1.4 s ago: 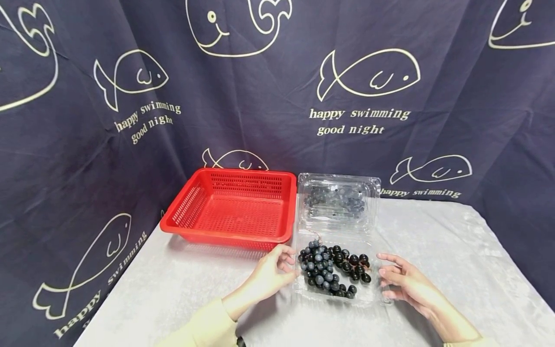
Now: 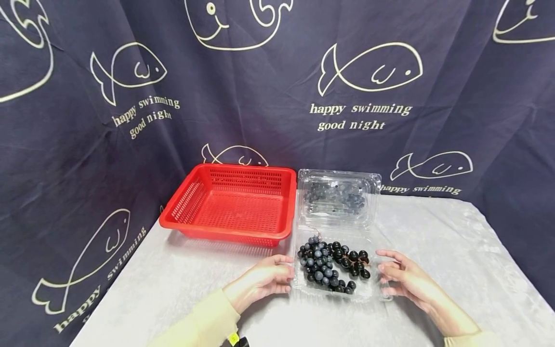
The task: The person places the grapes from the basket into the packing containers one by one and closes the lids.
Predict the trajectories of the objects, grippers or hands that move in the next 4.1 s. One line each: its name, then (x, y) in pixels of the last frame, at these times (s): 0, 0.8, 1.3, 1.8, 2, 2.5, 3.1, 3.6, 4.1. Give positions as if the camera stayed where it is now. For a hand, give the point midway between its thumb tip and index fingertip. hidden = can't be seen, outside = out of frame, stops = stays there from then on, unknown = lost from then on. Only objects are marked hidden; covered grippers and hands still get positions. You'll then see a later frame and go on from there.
right hand: (385, 262) (389, 255) (391, 240) (390, 225) (391, 219) (392, 201) (389, 188) (385, 179) (383, 177)

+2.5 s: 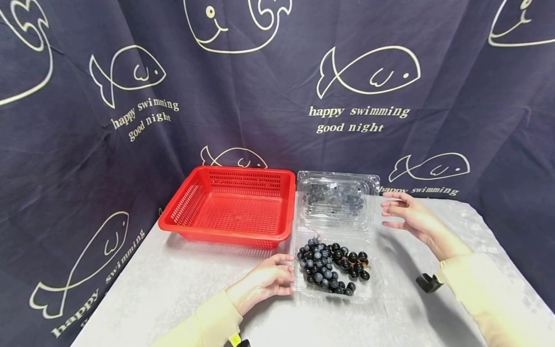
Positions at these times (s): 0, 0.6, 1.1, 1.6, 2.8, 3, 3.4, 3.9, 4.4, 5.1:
right hand: (391, 202) (388, 189) (383, 180) (382, 178) (387, 183) (388, 184) (391, 188) (394, 194) (396, 202) (401, 214)

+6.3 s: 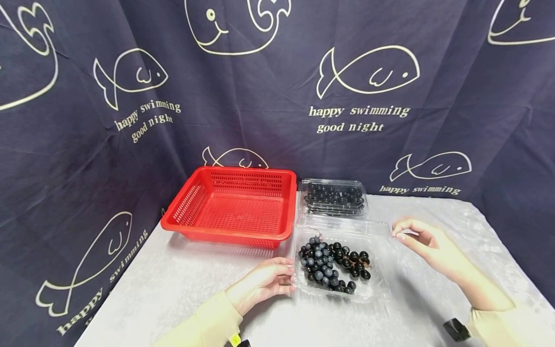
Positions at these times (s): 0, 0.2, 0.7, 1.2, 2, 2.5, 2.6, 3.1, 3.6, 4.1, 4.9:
left hand: (300, 269) (300, 268) (299, 265) (298, 259) (297, 258) (296, 258) (296, 258) (298, 261) (298, 266) stops
right hand: (403, 238) (403, 244) (405, 257) (405, 266) (400, 279) (401, 286) (401, 288) (398, 295) (394, 300) (393, 303) (398, 289)

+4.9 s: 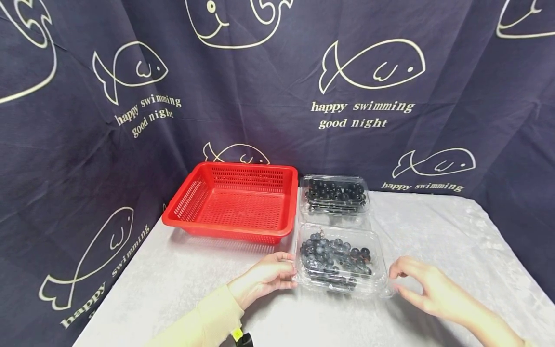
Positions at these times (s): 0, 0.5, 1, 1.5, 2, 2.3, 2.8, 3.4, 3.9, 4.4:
right hand: (399, 287) (403, 268) (404, 269) (399, 276) (393, 283) (393, 289) stops

